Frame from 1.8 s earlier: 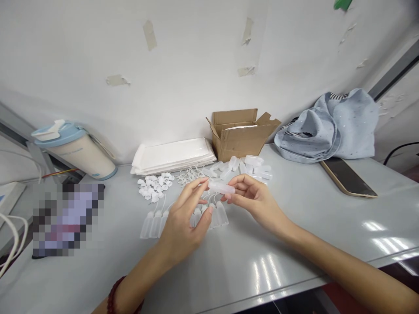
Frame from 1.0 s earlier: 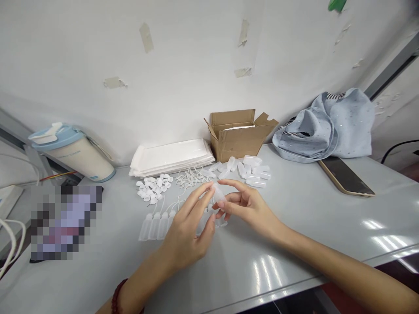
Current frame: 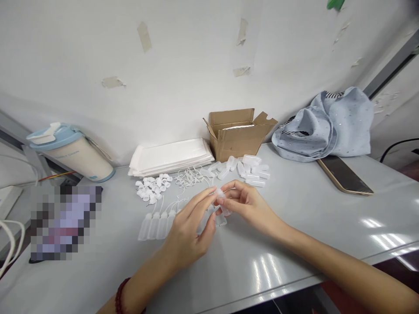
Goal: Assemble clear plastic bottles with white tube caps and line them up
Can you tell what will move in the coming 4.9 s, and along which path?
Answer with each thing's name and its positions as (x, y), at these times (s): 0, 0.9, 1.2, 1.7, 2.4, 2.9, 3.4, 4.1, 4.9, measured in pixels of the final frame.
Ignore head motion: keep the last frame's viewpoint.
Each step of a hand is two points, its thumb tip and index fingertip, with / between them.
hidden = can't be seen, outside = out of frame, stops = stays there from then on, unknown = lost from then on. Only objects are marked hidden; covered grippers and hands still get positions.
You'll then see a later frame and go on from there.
clear plastic bottle: (221, 200) (225, 209) (226, 207) (228, 210) stops
white cap with thin tube: (218, 192) (223, 196) (224, 195) (225, 198) hidden hidden hidden (223, 202) (223, 202)
left hand: (211, 214)/(222, 195) (224, 215)/(225, 196) (228, 214)/(228, 194) (230, 221)/(229, 202) (229, 222)/(228, 202) (230, 221)/(229, 205) (229, 220)/(230, 205) (223, 208)/(221, 196) (207, 191)/(208, 187)
right hand: (218, 199)/(220, 194) (218, 204)/(228, 199) (222, 202)/(229, 202) (228, 213)/(238, 215) (229, 215)/(228, 210) (230, 215)/(230, 211) (229, 215)/(231, 213) (228, 208)/(228, 204) (236, 184)/(217, 176)

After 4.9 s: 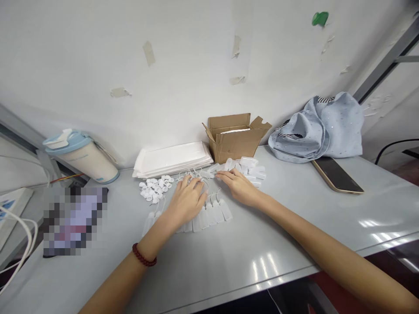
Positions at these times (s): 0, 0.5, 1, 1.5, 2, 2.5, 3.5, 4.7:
clear plastic bottle: hidden (227, 178) (218, 189) (218, 192) (215, 197) (216, 201) (213, 202) (223, 195)
white cap with thin tube: hidden (192, 180) (204, 188) (206, 190) (211, 193) (211, 195) (209, 195) (220, 185)
left hand: (207, 191)/(207, 188) (191, 185)/(196, 182) (203, 189)/(202, 187) (204, 189)/(205, 189) (211, 194)/(213, 192) (212, 194)/(216, 199) (214, 197)/(217, 202) (226, 202)/(228, 190)
right hand: (234, 184)/(216, 177) (233, 183)/(227, 183) (225, 190)/(217, 185) (221, 194)/(217, 189) (217, 205)/(212, 187) (216, 206)/(211, 195) (216, 208)/(210, 187) (223, 194)/(220, 184)

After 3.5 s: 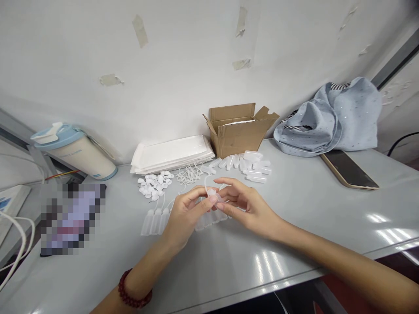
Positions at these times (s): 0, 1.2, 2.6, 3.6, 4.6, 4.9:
clear plastic bottle: (215, 200) (226, 191) (235, 204) stops
white cap with thin tube: (211, 192) (223, 181) hidden hidden (230, 195) (230, 195)
left hand: (216, 195)/(220, 199) (229, 200)/(231, 187) (236, 214)/(240, 200) (235, 215)/(241, 201) (194, 178)/(201, 179) (195, 179)/(202, 178)
right hand: (218, 207)/(212, 184) (227, 191)/(222, 180) (247, 197)/(238, 201) (248, 198)/(239, 201) (256, 181)/(250, 179) (261, 179)/(254, 177)

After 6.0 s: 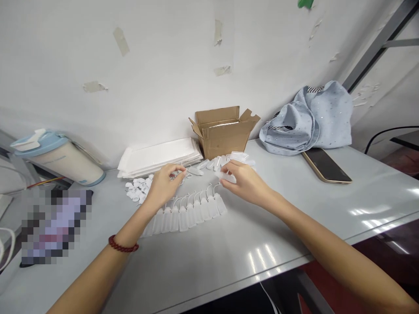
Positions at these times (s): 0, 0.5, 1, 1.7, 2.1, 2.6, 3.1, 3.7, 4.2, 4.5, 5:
clear plastic bottle: (226, 177) (204, 197) (206, 197) (205, 196) (204, 191) (213, 188) (228, 199) (227, 202) stops
white cap with thin tube: (185, 172) (193, 194) (200, 195) (201, 191) (199, 186) (211, 179) (225, 187) hidden hidden hidden (223, 194)
left hand: (186, 172)/(188, 173) (190, 198)/(193, 196) (194, 205)/(201, 194) (192, 204)/(199, 195) (194, 203)/(201, 192) (216, 196)/(217, 180) (227, 207)/(230, 192) (229, 208)/(226, 199) (228, 210)/(228, 199) (229, 210)/(230, 196) (175, 181)/(180, 178)
right hand: (223, 180)/(221, 176) (202, 204)/(200, 195) (204, 201)/(199, 189) (204, 198)/(198, 191) (206, 194)/(200, 189) (213, 185)/(210, 182) unknown

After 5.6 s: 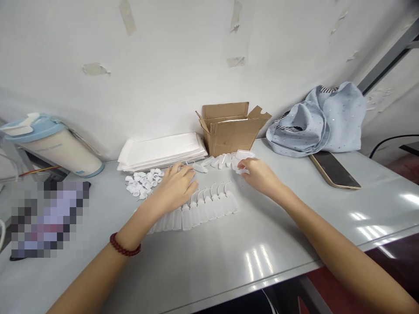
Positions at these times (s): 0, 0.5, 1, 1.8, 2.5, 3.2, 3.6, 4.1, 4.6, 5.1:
clear plastic bottle: (242, 170) (242, 174) (217, 181) (214, 191) (214, 192) (214, 201) (214, 202) (238, 198) stops
white cap with thin tube: hidden (176, 164) (195, 177) (210, 185) (211, 185) (210, 188) (210, 190) (235, 185) hidden hidden
left hand: (197, 181)/(199, 178) (174, 171)/(180, 164) (188, 196)/(199, 177) (198, 211)/(213, 188) (200, 209)/(213, 192) (212, 210)/(212, 188) (214, 210)/(215, 191) (242, 208)/(243, 192) (243, 207)/(244, 194) (240, 208)/(244, 196)
right hand: (246, 173)/(239, 169) (249, 177)/(240, 171) (218, 187)/(214, 177) (212, 197)/(205, 184) (212, 196)/(208, 186) (214, 197)/(203, 187) (212, 202)/(202, 197) (249, 157)/(242, 152) stops

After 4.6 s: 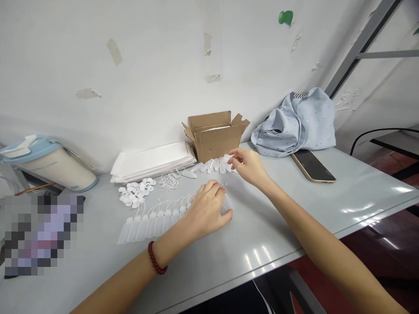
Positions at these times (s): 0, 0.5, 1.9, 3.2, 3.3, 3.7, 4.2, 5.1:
clear plastic bottle: hidden hidden (239, 169) (197, 198) (196, 200) (193, 201) (192, 203) (195, 206)
left hand: (229, 208)/(229, 195) (226, 208)/(229, 197) (158, 194)/(170, 185) (184, 195)/(187, 197) (184, 195)/(187, 198) (184, 195)/(188, 198) (185, 202)/(191, 202) (199, 213)/(193, 195)
right hand: (234, 160)/(227, 157) (234, 160)/(227, 157) (245, 172)/(239, 170) (200, 202)/(191, 197) (199, 204)/(190, 197) (199, 205)/(183, 195) (196, 210)/(185, 197) (195, 202)/(183, 201)

